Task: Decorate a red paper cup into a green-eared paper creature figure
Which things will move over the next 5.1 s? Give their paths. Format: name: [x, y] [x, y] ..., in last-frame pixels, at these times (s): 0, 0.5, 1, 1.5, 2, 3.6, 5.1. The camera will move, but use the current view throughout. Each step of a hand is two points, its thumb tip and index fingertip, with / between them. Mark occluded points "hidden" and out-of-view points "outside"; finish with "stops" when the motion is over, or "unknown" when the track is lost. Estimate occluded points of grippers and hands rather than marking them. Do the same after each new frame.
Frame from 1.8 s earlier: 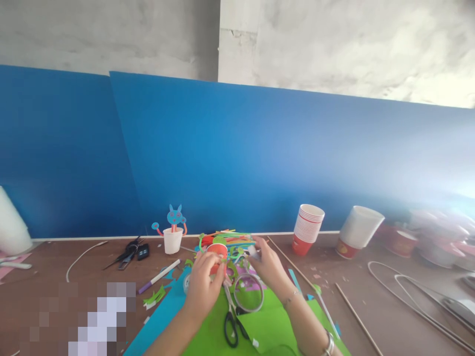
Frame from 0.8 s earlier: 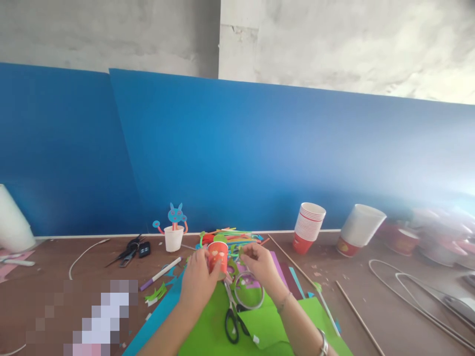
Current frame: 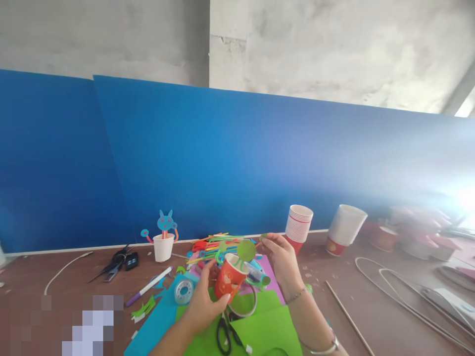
red paper cup with green figure: [231, 279] [236, 285] [235, 286] [235, 286] [235, 286] [212, 271] [213, 271]
white tape roll: [243, 300] [243, 300] [243, 300] [243, 300] [243, 300] [243, 300] [233, 274]
green paper ear: [259, 242] [255, 245] [253, 244] [252, 243] [251, 242] [212, 241] hidden
left hand: [225, 293]/[215, 262] [227, 305]/[221, 268] [229, 303]/[221, 267] [227, 303]/[221, 268] [230, 305]/[220, 267] [205, 266]/[196, 248] [217, 271]/[220, 273]
right hand: [261, 239]/[266, 238] [259, 247]/[262, 245] [255, 242]/[256, 245] [253, 242]/[254, 244] [248, 245]/[252, 239] [215, 333]/[204, 334] [239, 273]/[237, 278]

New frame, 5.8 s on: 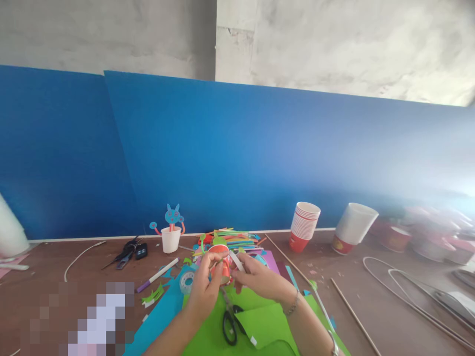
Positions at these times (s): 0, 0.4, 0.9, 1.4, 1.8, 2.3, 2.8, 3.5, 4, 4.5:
white tape roll: [237, 263] [234, 261] [240, 268] [237, 265] [236, 262] [234, 260] [249, 266] [255, 299] stops
green paper ear: hidden hidden hidden hidden hidden hidden [216, 252] [225, 260] [220, 263] [221, 267]
left hand: [223, 262]/[225, 264] [222, 261]/[223, 264] [221, 259]/[219, 261] [222, 263]/[221, 259] [228, 265]/[227, 260] [224, 266]/[226, 270] [215, 250]/[217, 258] [225, 258]/[228, 261] [215, 250]/[218, 244] [222, 254]/[228, 250]
right hand: [235, 274]/[236, 275] [233, 268]/[234, 275] [232, 263]/[234, 276] [232, 264]/[234, 279] [232, 263]/[234, 280] [230, 267]/[229, 282] [246, 272]/[249, 288] [233, 260]/[235, 267] [225, 266]/[227, 273] [223, 267]/[224, 274]

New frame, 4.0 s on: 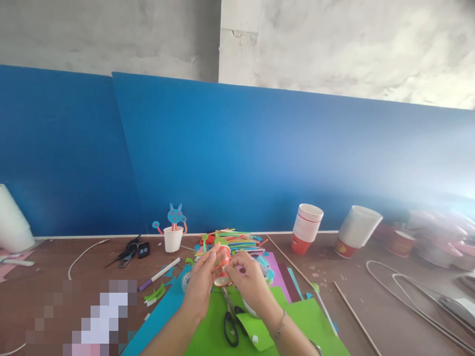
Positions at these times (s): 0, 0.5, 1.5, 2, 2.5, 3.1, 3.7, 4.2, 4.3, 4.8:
green paper ear: [222, 263] [223, 268] [223, 267] [228, 261] [228, 262] [227, 263] [227, 262] [228, 261] [231, 261] [246, 254]
left hand: [217, 250]/[220, 245] [225, 255]/[230, 251] [225, 255]/[231, 252] [231, 259]/[226, 271] [229, 258]/[227, 271] [229, 259]/[229, 272] [228, 260]/[229, 271] [226, 261]/[225, 270] [229, 265]/[228, 275] [222, 267]/[209, 259]
right hand: [227, 266]/[229, 274] [225, 268]/[226, 275] [221, 272]/[220, 273] [229, 265]/[229, 270] [230, 264]/[232, 279] [231, 268]/[233, 281] [232, 269]/[234, 279] [240, 278]/[230, 275] [237, 270]/[229, 268] [247, 253]/[247, 258]

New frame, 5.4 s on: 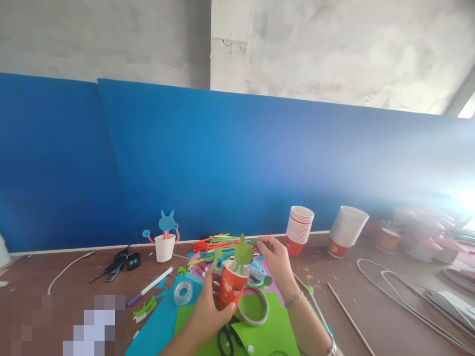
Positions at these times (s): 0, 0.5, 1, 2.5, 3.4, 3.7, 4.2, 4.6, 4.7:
red paper cup with green figure: [232, 287] [236, 292] [237, 292] [231, 285] [227, 305] [227, 301] [217, 295] [220, 295] [218, 300]
green paper ear: [243, 238] [245, 241] [244, 241] [232, 234] [216, 254] hidden hidden hidden hidden
green paper ear: [256, 243] [254, 245] [253, 244] [241, 235] [225, 253] hidden hidden hidden hidden
left hand: [229, 304]/[213, 266] [233, 310]/[218, 272] [233, 310]/[220, 273] [233, 300]/[217, 270] [216, 267]/[218, 266] [215, 270]/[217, 274] [203, 259]/[202, 269] [207, 260]/[207, 257] [207, 261]/[207, 258]
right hand: [256, 241]/[257, 244] [254, 242]/[255, 247] [249, 247]/[252, 245] [240, 249]/[239, 246] [228, 264]/[228, 248] [227, 266]/[226, 250] [230, 264]/[232, 250] [230, 264]/[231, 269] [230, 265]/[225, 266]

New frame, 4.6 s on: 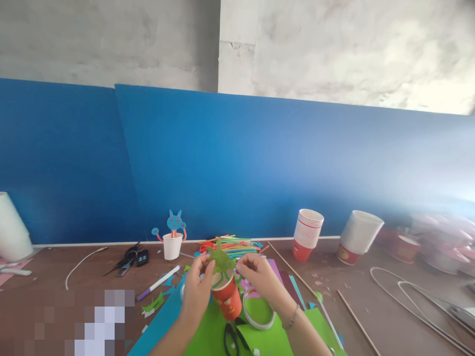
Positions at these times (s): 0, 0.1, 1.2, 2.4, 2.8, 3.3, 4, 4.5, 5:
red paper cup with green figure: [226, 296] [225, 300] [225, 297] [217, 293] [220, 299] [219, 288] [224, 270] [189, 252] [188, 252]
green paper ear: hidden hidden hidden hidden hidden hidden [225, 223] [187, 216] [188, 218]
green paper ear: hidden hidden hidden hidden hidden hidden [235, 223] [195, 215] [195, 217]
left hand: [213, 260]/[213, 257] [213, 261]/[214, 258] [216, 266]/[216, 277] [211, 259]/[208, 274] [213, 264]/[211, 278] [208, 254]/[210, 262] [221, 265]/[208, 245] [192, 249]/[180, 244] [189, 250]/[171, 246]
right hand: [236, 265]/[238, 270] [236, 266]/[232, 267] [233, 269]/[237, 279] [231, 266]/[232, 278] [232, 271]/[239, 281] [229, 269]/[232, 249] [226, 274]/[227, 265] [228, 276]/[226, 269] [230, 277]/[227, 275]

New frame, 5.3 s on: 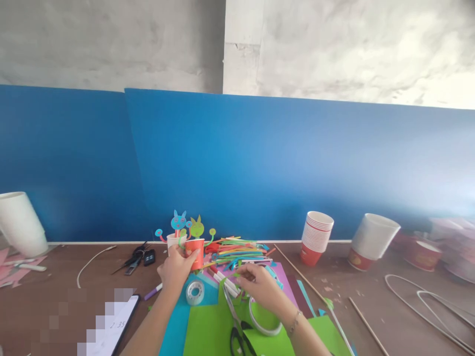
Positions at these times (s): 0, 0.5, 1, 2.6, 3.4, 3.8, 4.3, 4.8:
white tape roll: [265, 315] [265, 315] [265, 315] [272, 304] stops
black-handled scissors: [238, 330] [238, 330] [238, 330] [234, 315] [235, 301] [236, 304] [253, 304] [253, 304]
cut green paper sheet: [271, 344] [271, 344] [271, 344] outside outside outside outside outside
left hand: [195, 250]/[179, 248] [196, 250]/[177, 250] [195, 250]/[169, 246] outside outside outside outside outside
right hand: [236, 279]/[234, 277] [238, 278]/[236, 279] [249, 276]/[249, 283] [242, 320]/[230, 297] [248, 308]/[237, 294] [243, 306]/[235, 301] [197, 300]/[201, 273] [192, 297]/[195, 270]

